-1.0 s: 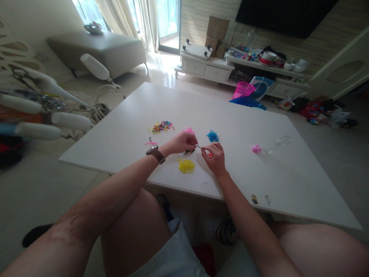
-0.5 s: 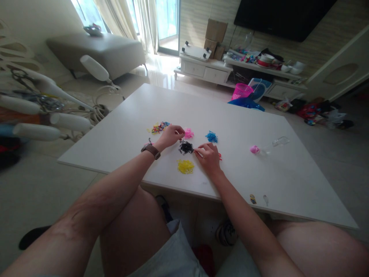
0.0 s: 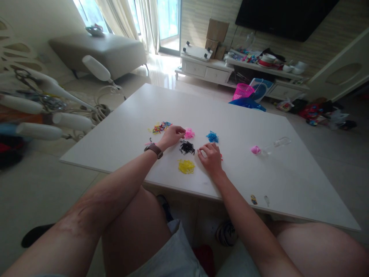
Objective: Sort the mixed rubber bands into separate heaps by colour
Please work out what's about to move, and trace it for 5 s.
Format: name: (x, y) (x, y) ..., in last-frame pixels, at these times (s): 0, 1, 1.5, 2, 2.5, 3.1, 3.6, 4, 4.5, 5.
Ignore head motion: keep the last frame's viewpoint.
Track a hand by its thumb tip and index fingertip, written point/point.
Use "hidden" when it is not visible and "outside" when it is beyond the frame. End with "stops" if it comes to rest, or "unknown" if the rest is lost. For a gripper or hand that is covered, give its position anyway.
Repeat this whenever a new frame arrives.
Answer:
black rubber band: (150, 139) (150, 139) (150, 139) (150, 139) (150, 139) (150, 139) (148, 140) (148, 144) (151, 139) (166, 136)
left hand: (185, 135)/(186, 134) (189, 140)/(192, 142) (192, 143)/(194, 144) (189, 136)/(192, 135) (157, 126)/(158, 124) (151, 140)/(152, 136) (152, 140)/(152, 137) (149, 146)/(150, 141) (151, 139)/(152, 136) (167, 136)/(168, 135)

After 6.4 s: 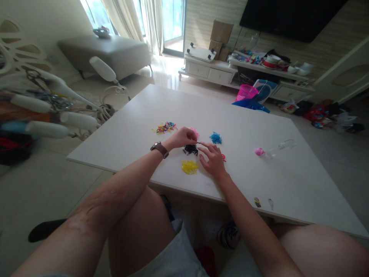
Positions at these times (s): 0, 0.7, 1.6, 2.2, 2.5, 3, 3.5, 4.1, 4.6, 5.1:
yellow rubber band: hidden hidden hidden hidden hidden (158, 125) (161, 127) (185, 139) stops
left hand: (197, 143)/(196, 142) (175, 125)/(176, 124) (160, 133)/(159, 129) (158, 128)/(156, 125) (158, 127)/(156, 125) (159, 126)/(157, 123) (166, 128)/(162, 125) (192, 143)/(192, 141) stops
right hand: (201, 155)/(197, 149) (199, 156)/(195, 151) (201, 156)/(199, 157) stops

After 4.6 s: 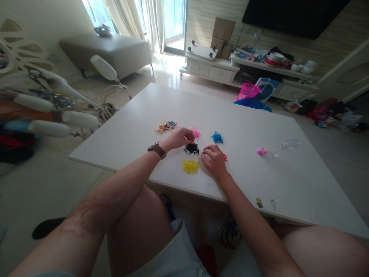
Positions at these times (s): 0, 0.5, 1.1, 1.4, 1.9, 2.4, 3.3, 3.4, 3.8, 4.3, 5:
yellow rubber band: (186, 139) (186, 139) (196, 160) (196, 161) hidden hidden hidden hidden hidden hidden hidden
red rubber band: hidden hidden hidden hidden hidden hidden hidden (167, 124) (194, 136) (199, 145) (199, 147)
left hand: (193, 143)/(194, 142) (194, 144)/(193, 141) (195, 162)/(198, 158) (195, 163)/(199, 160) (190, 143)/(190, 142) (164, 132)/(164, 129) (165, 122)/(164, 123) (168, 123)/(167, 123) (196, 136)/(194, 136) (201, 145)/(199, 145) (201, 148)/(198, 146)
right hand: (203, 154)/(202, 157) (203, 154)/(202, 157) (203, 154)/(202, 157) (203, 154)/(201, 157) (203, 154)/(202, 157) (203, 154)/(202, 158) (204, 153)/(203, 157) (204, 153)/(203, 157) (204, 154)/(201, 153) (202, 155)/(198, 149) (201, 157)/(196, 151)

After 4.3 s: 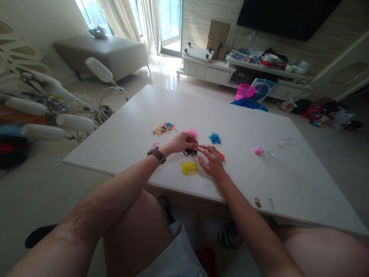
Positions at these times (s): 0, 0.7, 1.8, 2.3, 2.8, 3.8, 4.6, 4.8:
red rubber band: (197, 146) (197, 148) (198, 148) (212, 148) (221, 152) hidden hidden hidden
left hand: (199, 146)/(197, 147) (199, 149)/(196, 147) (196, 149)/(195, 145) (185, 145)/(188, 144) (186, 144)/(189, 144) (164, 127)/(167, 126) (157, 135)/(156, 134) (157, 131)/(155, 131)
right hand: (200, 157)/(196, 151) (199, 158)/(194, 152) (202, 155)/(198, 152) (215, 148)/(212, 152) (225, 146)/(220, 153) (230, 145)/(222, 154) stops

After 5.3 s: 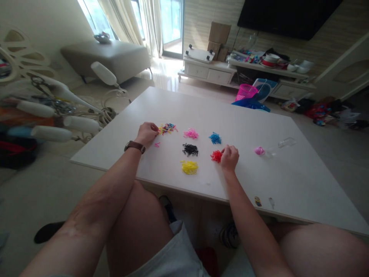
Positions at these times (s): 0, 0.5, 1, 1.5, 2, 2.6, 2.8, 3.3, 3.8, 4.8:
red rubber band: hidden hidden hidden (165, 125) (202, 147) (203, 149) (204, 149) (221, 150) (220, 155) hidden
left hand: (159, 134)/(159, 132) (155, 130)/(157, 128) (158, 132)/(161, 129) (165, 127)/(166, 124) (200, 148)/(202, 145) (201, 151)/(204, 147) (200, 150)/(203, 146) (196, 147)/(198, 144) (196, 147)/(198, 144) (202, 152)/(203, 147)
right hand: (228, 146)/(224, 153) (228, 146)/(224, 153) (227, 146)/(223, 153) (225, 146)/(222, 153) (206, 150)/(205, 148) (204, 151)/(203, 152) (207, 150)/(205, 151) (224, 151)/(225, 153) (224, 152)/(223, 154) (203, 153)/(201, 154)

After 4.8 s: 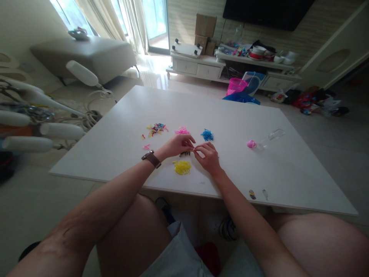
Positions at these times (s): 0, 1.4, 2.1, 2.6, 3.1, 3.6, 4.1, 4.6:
blue rubber band: (193, 149) (192, 145) (199, 142) (210, 141) hidden hidden hidden hidden
left hand: (194, 150)/(194, 145) (191, 143)/(188, 140) (190, 141)/(188, 138) (154, 133)/(154, 129) (154, 133)/(153, 130) (153, 129)/(152, 127) (154, 129)/(152, 127) (160, 130)/(157, 128)
right hand: (195, 151)/(193, 153) (196, 151)/(192, 148) (201, 148)/(198, 145) (211, 145)/(210, 140) (211, 146)/(210, 144) (211, 146)/(210, 145) stops

